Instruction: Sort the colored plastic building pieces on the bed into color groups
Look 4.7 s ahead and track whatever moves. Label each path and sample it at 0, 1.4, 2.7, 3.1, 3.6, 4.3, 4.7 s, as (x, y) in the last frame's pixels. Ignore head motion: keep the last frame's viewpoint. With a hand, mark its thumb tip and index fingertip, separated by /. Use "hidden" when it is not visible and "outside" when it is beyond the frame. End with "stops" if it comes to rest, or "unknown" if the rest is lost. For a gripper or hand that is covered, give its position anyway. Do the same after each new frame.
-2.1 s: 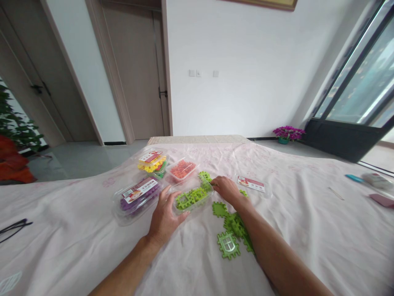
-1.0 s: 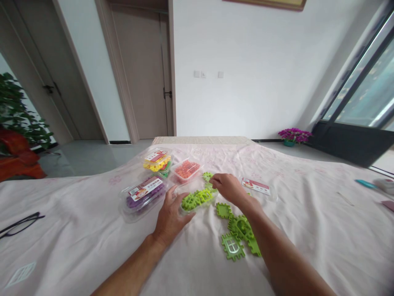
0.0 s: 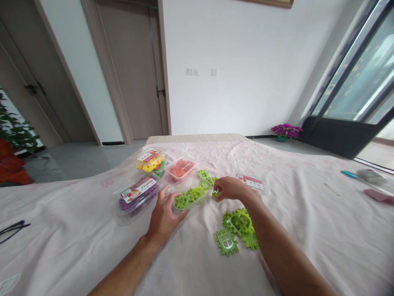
green solid square piece: (216, 193) (185, 200) hidden hidden hidden hidden hidden
green square piece: hidden hidden hidden hidden hidden (215, 188) (218, 176)
left hand: (186, 209)/(181, 195) (188, 211)/(180, 186) (187, 211)/(183, 198) (188, 212)/(184, 199) (187, 211)/(184, 198) (187, 211)/(184, 198) (187, 210)/(182, 194)
right hand: (218, 202)/(215, 192) (196, 195)/(187, 181) (220, 190)/(217, 179) (228, 195)/(222, 188) (208, 188)/(200, 176) (217, 194)/(210, 184) (222, 172)/(219, 173)

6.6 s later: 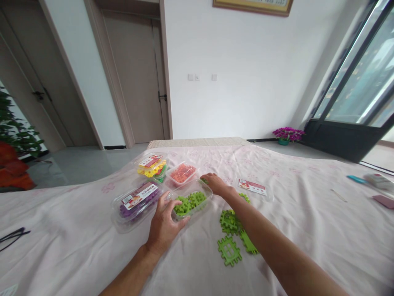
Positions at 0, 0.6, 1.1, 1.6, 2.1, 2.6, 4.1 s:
green window piece: (204, 179) (211, 178) (205, 191) hidden hidden hidden hidden
green square frame piece: hidden (206, 189) (207, 189) (208, 189) (206, 176) (198, 200) hidden
green square piece: hidden hidden hidden hidden (227, 220) (227, 220) (223, 212)
left hand: (185, 216)/(181, 204) (187, 216)/(182, 204) (187, 216)/(182, 204) (185, 216)/(182, 204) (188, 218)/(183, 202) (192, 222)/(186, 200) (189, 217)/(182, 198)
right hand: (204, 186)/(201, 179) (210, 186)/(207, 173) (207, 186)/(201, 183) (211, 194)/(203, 190) (210, 174)/(207, 175) (199, 192)/(196, 195) (229, 205)/(223, 203)

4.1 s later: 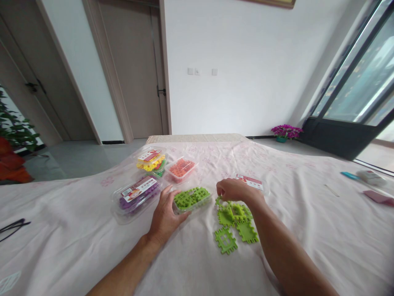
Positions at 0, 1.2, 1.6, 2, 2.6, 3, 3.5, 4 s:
green square piece: (220, 204) (192, 191) hidden hidden hidden hidden hidden hidden
green square frame piece: (240, 193) (240, 193) (240, 193) (240, 193) (220, 175) (204, 182) (203, 186) hidden
left hand: (187, 209)/(181, 192) (189, 210)/(189, 197) (189, 211)/(188, 199) (188, 210)/(188, 200) (199, 210)/(201, 194) (202, 208)/(202, 195) (197, 206)/(196, 192) (196, 205)/(197, 188)
right hand: (227, 198)/(220, 196) (200, 189)/(192, 186) (227, 199)/(222, 195) (237, 195)/(235, 188) (221, 175)/(217, 168) (206, 185)/(203, 176) (213, 189)/(200, 179) (210, 184)/(202, 181)

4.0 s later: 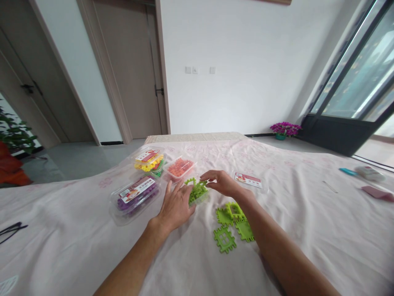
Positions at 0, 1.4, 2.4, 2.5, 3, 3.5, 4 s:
light green square frame piece: (235, 210) (227, 197) (193, 183) stops
green solid square piece: (224, 215) (224, 215) (224, 215) (224, 215) (224, 215) (216, 210) (210, 188)
left hand: (195, 204)/(195, 187) (195, 205)/(196, 189) (195, 204)/(197, 189) (194, 204)/(196, 189) (195, 204)/(196, 189) (190, 207)/(188, 180) (191, 210)/(186, 178)
right hand: (208, 183)/(200, 180) (232, 194)/(226, 191) (196, 180)/(193, 181) (196, 180)/(192, 182) (202, 173)/(196, 173) (222, 212)/(215, 202) (218, 186)/(221, 183)

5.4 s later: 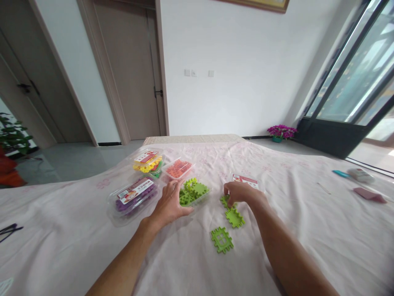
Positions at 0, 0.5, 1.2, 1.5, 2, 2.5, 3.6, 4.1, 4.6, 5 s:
green window piece: hidden (223, 171) (195, 194) hidden hidden hidden hidden hidden hidden hidden
green solid square piece: (235, 217) (235, 217) (235, 217) (235, 217) (233, 219) (197, 186) (199, 188) hidden hidden hidden
green window piece: (222, 239) (222, 239) (222, 239) (222, 239) (222, 239) (222, 239) (222, 239) (222, 240) (207, 209) (200, 188)
left hand: (190, 209)/(186, 179) (192, 209)/(182, 178) (196, 209)/(192, 186) (195, 208)/(194, 195) (193, 207)/(190, 192) (190, 208)/(190, 194) (191, 207)/(189, 189) (189, 205)/(182, 183) stops

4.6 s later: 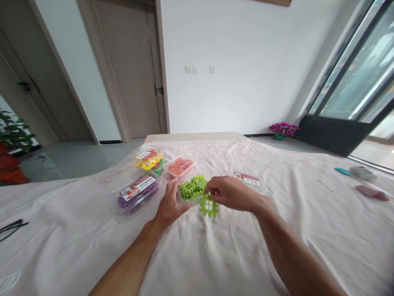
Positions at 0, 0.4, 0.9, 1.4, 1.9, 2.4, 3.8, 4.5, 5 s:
clear plastic container: (194, 191) (195, 191) (194, 192) (195, 191) (201, 193) (201, 193) (201, 195) stops
clear lid with label: (247, 179) (247, 179) (247, 179) (247, 179) (247, 179) (240, 177) (206, 178) (200, 186) (202, 187)
green window piece: (209, 206) (202, 186) (196, 194) (198, 194) hidden hidden hidden hidden hidden
left hand: (191, 202)/(185, 179) (191, 202)/(185, 180) (191, 202)/(185, 180) (192, 203)/(186, 180) (191, 203)/(186, 180) (191, 204)/(186, 180) (183, 189)/(180, 181) (188, 191)/(180, 182) (188, 189)/(187, 191)
right hand: (214, 196)/(206, 197) (207, 180)/(200, 180) (200, 191)/(196, 196) (209, 196)/(198, 200) (247, 183)/(249, 170) (243, 186)/(240, 179) (224, 185)/(220, 181) (215, 173)/(212, 170) (212, 175)/(210, 179)

